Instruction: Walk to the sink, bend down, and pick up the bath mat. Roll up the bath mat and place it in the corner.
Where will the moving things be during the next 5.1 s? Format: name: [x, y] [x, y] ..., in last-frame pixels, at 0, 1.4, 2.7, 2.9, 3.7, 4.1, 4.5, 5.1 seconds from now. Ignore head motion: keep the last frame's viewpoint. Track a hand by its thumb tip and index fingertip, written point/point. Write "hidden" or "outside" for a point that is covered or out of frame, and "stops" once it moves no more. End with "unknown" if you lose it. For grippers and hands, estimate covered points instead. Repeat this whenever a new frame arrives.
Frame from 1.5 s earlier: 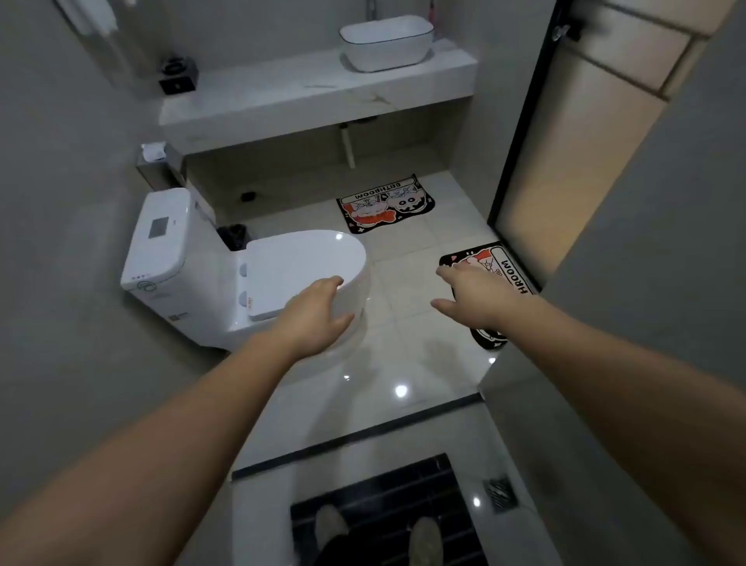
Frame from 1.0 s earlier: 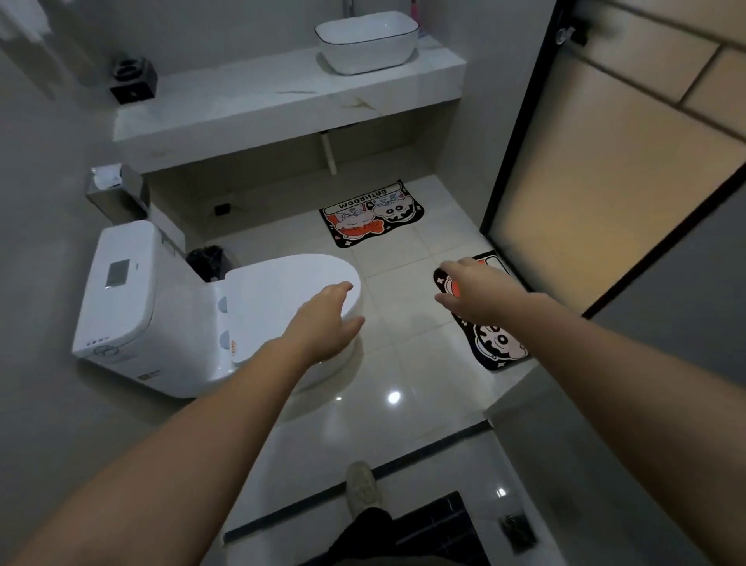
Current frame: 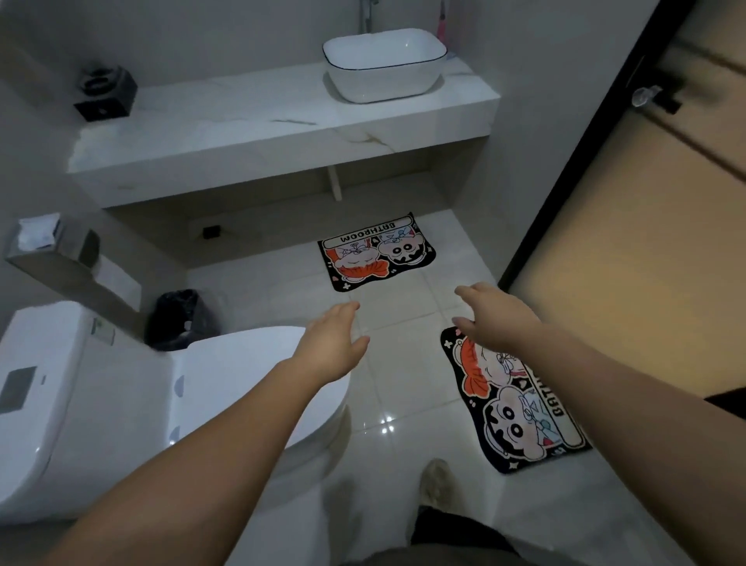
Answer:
left hand: [368, 333]/[356, 298] [355, 170]/[347, 156] [336, 165]/[333, 156] [337, 181]/[336, 171] [365, 234]/[363, 223] [380, 238]/[382, 227] [384, 238]/[386, 226] [383, 230]/[388, 219]
right hand: [454, 314]/[457, 285] [413, 157]/[414, 148] [385, 163]/[381, 161] [382, 175]/[377, 170] [381, 230]/[377, 218] [409, 235]/[413, 227] [416, 245]/[425, 238] [411, 230]/[410, 229]

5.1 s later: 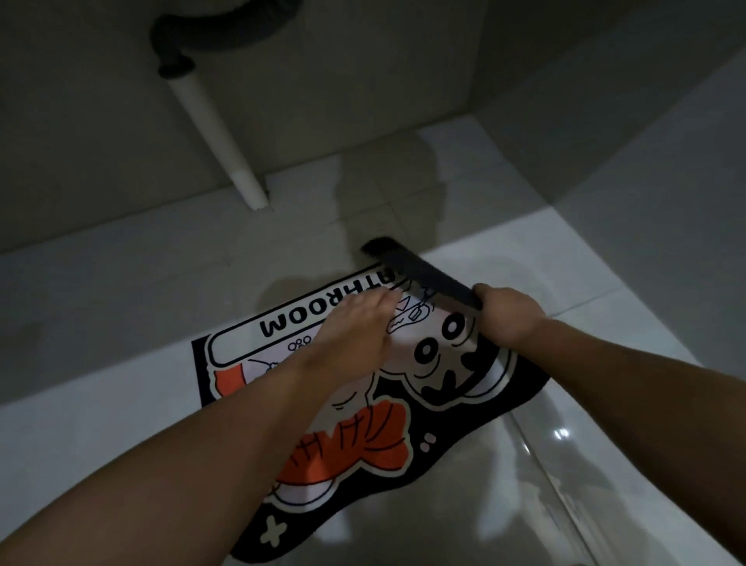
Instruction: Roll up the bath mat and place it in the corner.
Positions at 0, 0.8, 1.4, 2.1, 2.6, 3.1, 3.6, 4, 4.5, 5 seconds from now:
black cartoon bath mat: [375, 379] [372, 358] [363, 346] [351, 362] [354, 355] [350, 358] [341, 357] [341, 360] [340, 353] [351, 347]
left hand: [387, 330]/[398, 281] [293, 280]/[311, 264] [218, 251]/[268, 241] [291, 266]/[274, 265] [294, 260]/[313, 222] [283, 269]/[281, 260] [286, 261]/[297, 245] [275, 271]/[285, 247] [290, 273]/[284, 255] [298, 282]/[298, 265]
right hand: [484, 312]/[475, 301] [404, 261]/[383, 214] [429, 222]/[355, 182] [411, 254]/[399, 221] [421, 244]/[368, 205] [393, 255]/[379, 230] [374, 264]/[379, 244] [389, 262]/[383, 241] [368, 278]/[355, 239] [335, 286]/[334, 240]

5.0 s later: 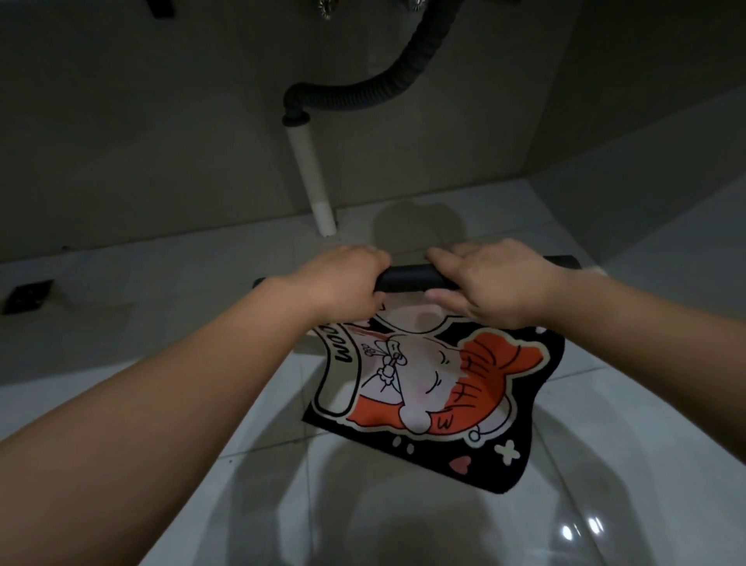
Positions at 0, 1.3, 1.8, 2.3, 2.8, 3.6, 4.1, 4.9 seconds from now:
black cartoon bath mat: [422, 350] [422, 340] [408, 328] [413, 323] [422, 314] [415, 307] [419, 312] [418, 317]
left hand: [387, 288]/[388, 274] [400, 325]/[407, 288] [412, 297]/[408, 269] [395, 291]/[400, 274] [395, 336]/[404, 294] [392, 327]/[395, 303] [402, 336]/[400, 294] [404, 351]/[396, 318]
right hand: [425, 291]/[423, 257] [451, 298]/[446, 280] [443, 313]/[436, 293] [435, 317]/[433, 281] [452, 299]/[449, 285] [443, 313]/[439, 289] [442, 308]/[437, 292] [443, 322]/[437, 300]

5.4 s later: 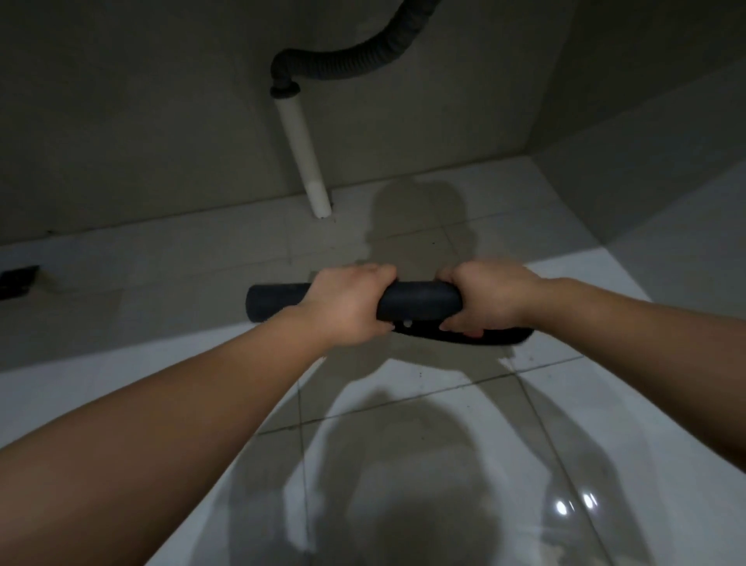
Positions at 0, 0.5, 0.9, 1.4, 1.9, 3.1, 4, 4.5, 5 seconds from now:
black cartoon bath mat: [408, 303] [408, 299] [457, 289] [501, 313] [496, 319] [660, 198] [623, 226] stops
left hand: [396, 319]/[391, 286] [384, 304]/[389, 278] [442, 333]/[426, 298] [514, 364]/[487, 322] [515, 346]/[490, 304] [661, 186]/[637, 202] [625, 243]/[610, 242] [607, 264]/[605, 254] [631, 294]/[640, 282]
right hand: [438, 325]/[439, 302] [448, 334]/[443, 308] [469, 305]/[457, 278] [487, 242]/[498, 240] [449, 251]/[438, 222] [731, 231]/[715, 231] [655, 286]/[654, 271] [646, 293]/[641, 274] [712, 331]/[702, 310]

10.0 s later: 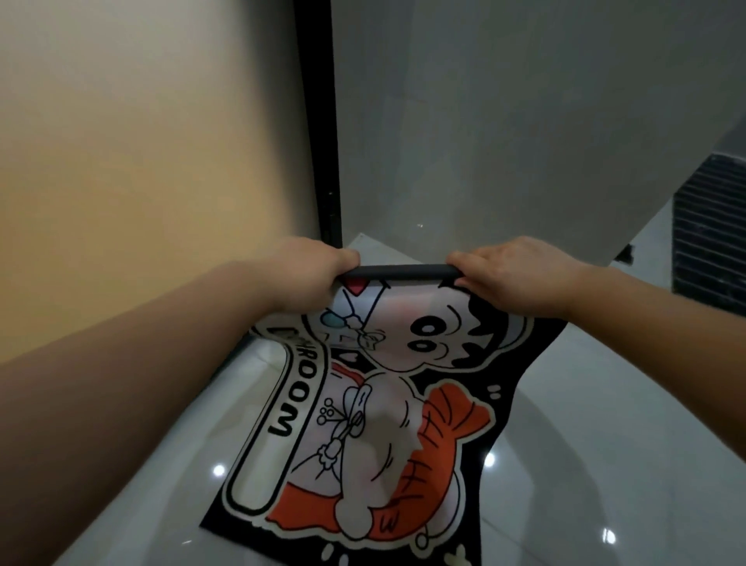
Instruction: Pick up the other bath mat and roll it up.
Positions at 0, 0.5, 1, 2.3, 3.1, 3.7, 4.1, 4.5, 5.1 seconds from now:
black cartoon bath mat: [379, 391] [379, 391] [377, 390] [382, 392] [387, 392] [389, 384] [384, 376] [384, 373] [381, 358]
left hand: [339, 277]/[352, 277] [357, 286]/[348, 273] [348, 278]/[366, 273] [369, 278]/[369, 264] [373, 303]/[381, 284] [385, 290]/[384, 279] [365, 298]/[368, 282] [385, 309]/[388, 288] [380, 300]/[381, 282]
right hand: [452, 275]/[438, 254] [459, 283]/[443, 256] [452, 280]/[456, 268] [437, 285]/[419, 254] [438, 304]/[424, 264] [423, 290]/[423, 272] [427, 297]/[429, 284] [424, 325]/[424, 311] [421, 328]/[420, 312]

